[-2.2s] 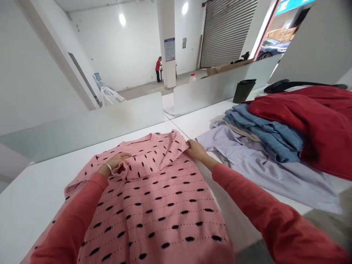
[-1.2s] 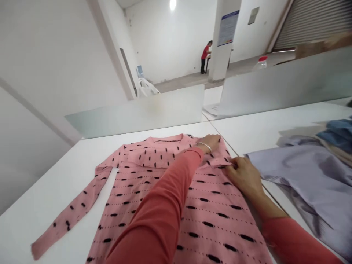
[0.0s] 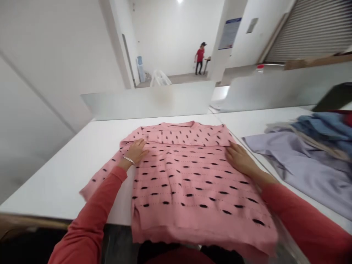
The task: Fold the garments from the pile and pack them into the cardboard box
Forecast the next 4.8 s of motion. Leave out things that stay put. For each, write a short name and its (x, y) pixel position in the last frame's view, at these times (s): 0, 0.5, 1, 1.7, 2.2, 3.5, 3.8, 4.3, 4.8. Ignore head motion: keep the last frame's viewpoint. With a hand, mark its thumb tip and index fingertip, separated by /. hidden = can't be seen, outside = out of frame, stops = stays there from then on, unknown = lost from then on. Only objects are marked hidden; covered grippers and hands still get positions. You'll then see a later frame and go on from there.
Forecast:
pink sweater with black dashes: (187, 177) (187, 174) (185, 175) (190, 174) (191, 179) (184, 169) (188, 173) (193, 174) (194, 177)
left hand: (147, 150)/(147, 143) (112, 174)/(108, 167) (89, 169)/(87, 171) (132, 86)/(130, 85) (205, 107)/(201, 109) (148, 141)/(150, 136) (148, 141)/(151, 135) (130, 180)/(121, 191) (134, 219)/(141, 223)
right hand: (227, 154)/(224, 151) (193, 155)/(191, 146) (185, 162)/(184, 155) (186, 160)/(183, 154) (187, 159)/(184, 154) (213, 134)/(210, 134) (235, 141)/(231, 136) (314, 259)/(304, 258) (279, 248)/(276, 253)

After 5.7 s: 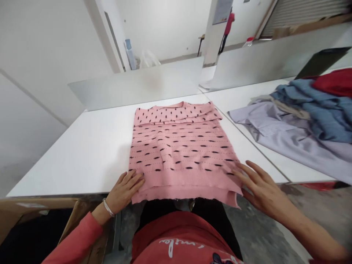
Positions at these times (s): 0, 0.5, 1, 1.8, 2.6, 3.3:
pink sweater with black dashes: (179, 148) (182, 155) (186, 145) (179, 143) (180, 141) (176, 138)
left hand: (130, 188)/(144, 180) (124, 207)/(134, 194) (118, 131)/(122, 139) (145, 121)/(143, 124) (155, 132)/(154, 126) (139, 132)/(133, 128)
right hand: (244, 185)/(232, 172) (266, 197)/(248, 180) unknown

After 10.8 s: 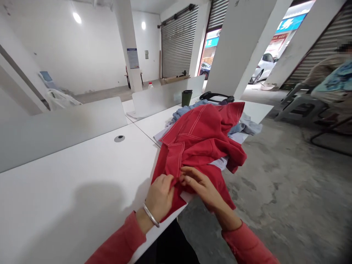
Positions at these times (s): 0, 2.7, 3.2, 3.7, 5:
red jacket: (198, 147) hidden hidden (216, 145) (198, 156)

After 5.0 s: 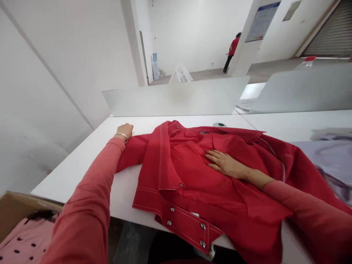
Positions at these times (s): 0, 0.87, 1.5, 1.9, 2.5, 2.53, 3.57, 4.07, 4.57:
red jacket: (215, 180) (216, 177) (220, 173) (216, 175) (216, 176) (214, 176) (196, 162) (199, 168) (202, 172)
left hand: (135, 130)/(133, 132) (147, 127)/(147, 127) (162, 169)/(163, 171) (162, 163)/(165, 163) (141, 157)/(139, 148) (140, 156)/(138, 148) (112, 147)/(110, 146) (99, 148)/(97, 147) unknown
right hand: (207, 165)/(203, 156) (209, 165)/(203, 158) (214, 135)/(205, 127) (211, 144)/(208, 146) (209, 126)/(198, 134) (209, 124)/(197, 132) (186, 121)/(185, 117) (159, 135)/(158, 135) (199, 117)/(199, 114)

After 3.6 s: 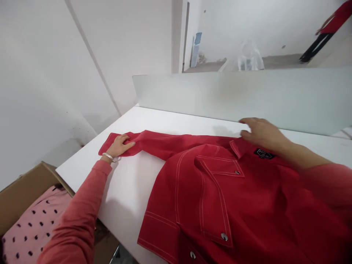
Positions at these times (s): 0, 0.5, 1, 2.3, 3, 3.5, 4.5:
red jacket: (247, 202) (245, 205) (250, 215) (297, 244) (310, 253) outside outside
left hand: (131, 141)/(130, 138) (119, 138)/(117, 136) unknown
right hand: (241, 130)/(238, 122) (189, 138)/(188, 137) (270, 129)/(270, 122) unknown

